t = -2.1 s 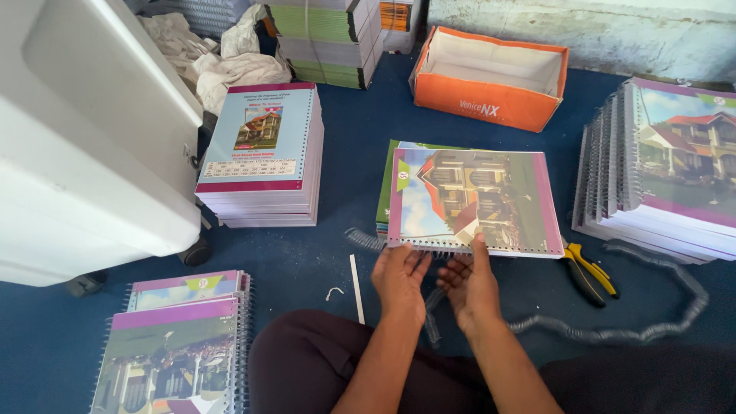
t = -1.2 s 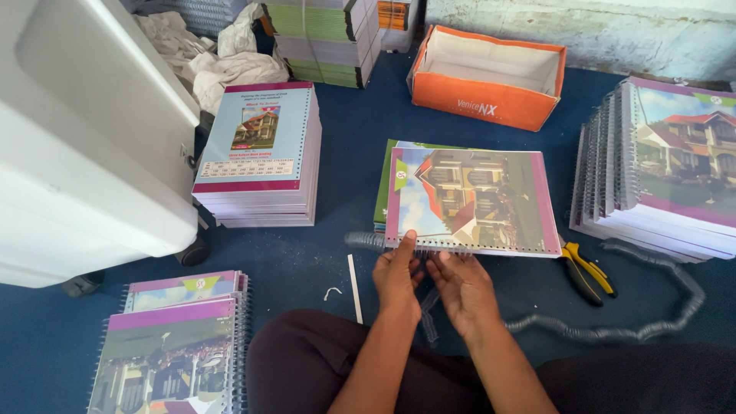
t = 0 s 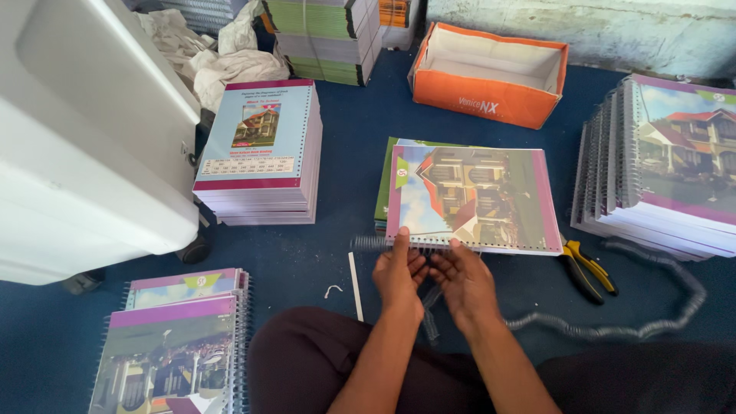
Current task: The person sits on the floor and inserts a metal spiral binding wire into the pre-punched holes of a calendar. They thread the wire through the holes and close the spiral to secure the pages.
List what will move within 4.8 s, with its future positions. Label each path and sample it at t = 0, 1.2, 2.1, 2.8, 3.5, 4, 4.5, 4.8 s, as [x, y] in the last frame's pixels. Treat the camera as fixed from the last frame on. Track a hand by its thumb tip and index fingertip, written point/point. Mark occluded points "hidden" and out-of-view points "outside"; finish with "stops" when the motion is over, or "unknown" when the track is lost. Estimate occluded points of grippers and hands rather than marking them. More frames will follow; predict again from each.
left hand: [403, 232]/[407, 249] [407, 241]/[407, 241] [401, 232]/[412, 243] [413, 241]/[412, 237] [408, 239]/[408, 237] [401, 238]/[404, 237] [408, 239]/[408, 236] [418, 242]/[415, 243]
right hand: [458, 242]/[448, 244] [484, 236]/[461, 253] [451, 249]/[452, 246] [460, 242]/[454, 249] [470, 238]/[457, 250] [493, 237]/[468, 253] [465, 246]/[463, 247] [469, 243]/[457, 240]

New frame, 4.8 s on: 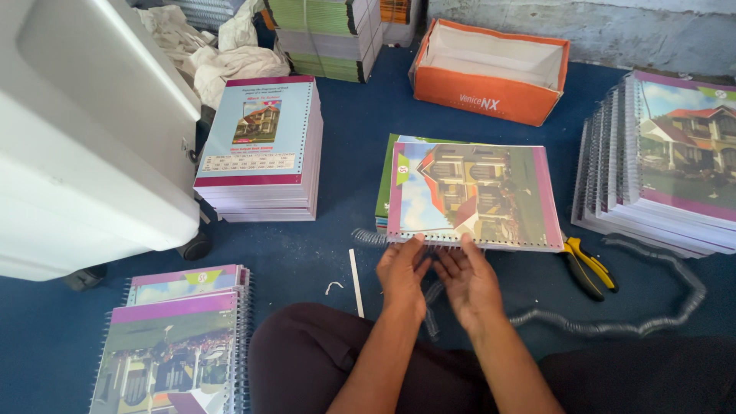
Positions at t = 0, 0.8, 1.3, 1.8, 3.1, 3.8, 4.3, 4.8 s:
left hand: [417, 239]/[414, 239] [406, 231]/[402, 242] [416, 236]/[411, 237] [410, 236]/[408, 234] [403, 226]/[403, 242] [396, 231]/[405, 233] [400, 234]/[404, 238] [393, 236]/[391, 235]
right hand: [468, 240]/[456, 237] [457, 244]/[454, 236] [463, 231]/[453, 249] [469, 233]/[455, 247] [464, 247]/[462, 242] [455, 247]/[455, 241] [463, 244]/[459, 236] [464, 236]/[462, 247]

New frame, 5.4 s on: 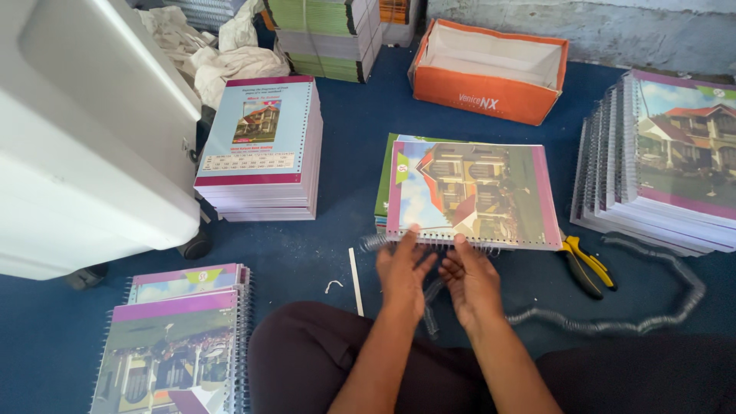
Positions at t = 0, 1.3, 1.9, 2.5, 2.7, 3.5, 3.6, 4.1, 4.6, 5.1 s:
left hand: [413, 233]/[405, 234] [388, 226]/[380, 237] [429, 236]/[422, 242] [395, 238]/[381, 233] [393, 234]/[375, 242] [432, 232]/[424, 239] [429, 230]/[424, 240] [401, 237]/[394, 230] [402, 228]/[397, 234] [408, 230]/[394, 240]
right hand: [461, 239]/[460, 247] [475, 243]/[463, 241] [498, 238]/[479, 240] [477, 240]/[473, 234] [479, 244]/[471, 237] [471, 239]/[468, 233] [463, 243]/[471, 233] [471, 231]/[460, 242] [462, 240]/[470, 239] [462, 245]/[463, 240]

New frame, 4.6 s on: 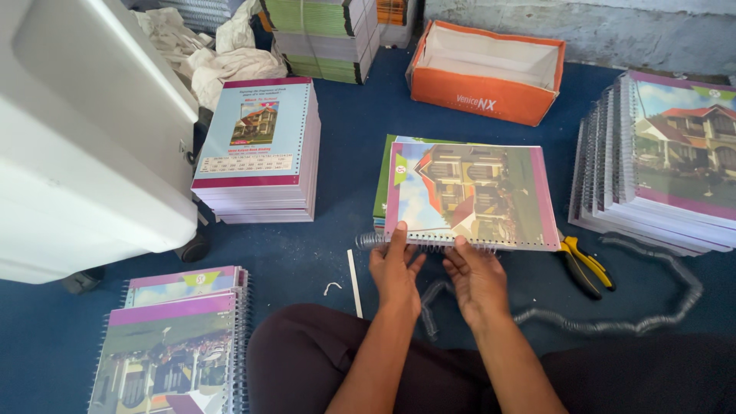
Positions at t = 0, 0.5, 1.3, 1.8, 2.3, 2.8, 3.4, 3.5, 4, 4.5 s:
left hand: [400, 229]/[396, 234] [406, 230]/[393, 240] [404, 231]/[401, 239] [393, 228]/[376, 240] [405, 235]/[386, 240] [403, 239]/[388, 232] [401, 238]/[387, 232] [404, 237]/[387, 236] [414, 236]/[401, 233] [400, 236]/[392, 233]
right hand: [461, 241]/[468, 240] [461, 245]/[462, 240] [468, 245]/[475, 244] [480, 239]/[474, 240] [479, 235]/[472, 238] [473, 233]/[470, 245] [512, 237]/[481, 241] [495, 236]/[480, 234] [482, 231]/[472, 246] [472, 235]/[472, 241]

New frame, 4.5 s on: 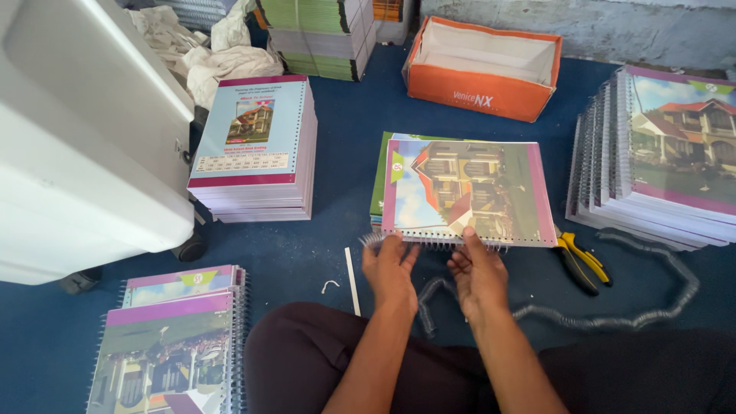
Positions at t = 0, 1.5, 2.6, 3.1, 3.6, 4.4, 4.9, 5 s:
left hand: [397, 233]/[390, 230] [392, 234]/[377, 232] [426, 239]/[406, 228] [403, 236]/[407, 232] [391, 237]/[395, 231] [409, 231]/[404, 227] [410, 229]/[414, 232] [399, 232]/[403, 230]
right hand: [470, 232]/[470, 238] [512, 237]/[492, 233] [486, 230]/[473, 236] [479, 227]/[477, 235] [533, 243]/[468, 250] [478, 237]/[478, 239] stops

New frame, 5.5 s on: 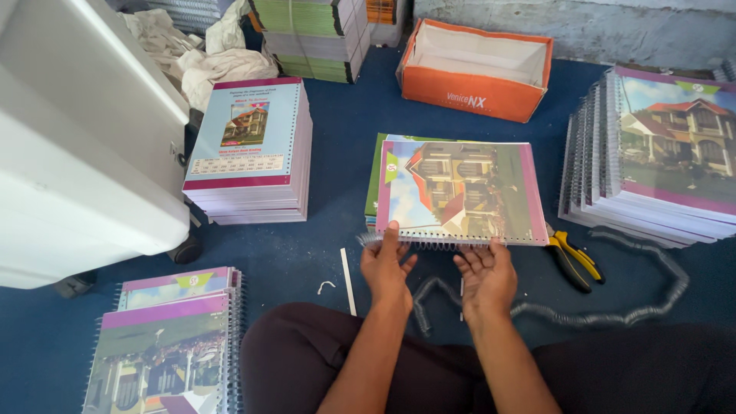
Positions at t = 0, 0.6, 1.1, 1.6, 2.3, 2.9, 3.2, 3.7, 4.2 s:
left hand: [394, 227]/[388, 238] [399, 228]/[391, 239] [401, 232]/[388, 236] [422, 237]/[410, 233] [398, 233]/[395, 243] [421, 234]/[415, 240] [404, 230]/[411, 234] [401, 229]/[392, 243] [430, 236]/[425, 247]
right hand: [497, 239]/[482, 235] [509, 236]/[491, 234] [467, 242]/[469, 237] [468, 235]/[463, 237] [472, 232]/[464, 235] [476, 236]/[466, 238] [474, 239]/[473, 242] [469, 243]/[468, 238] [466, 241]/[461, 238]

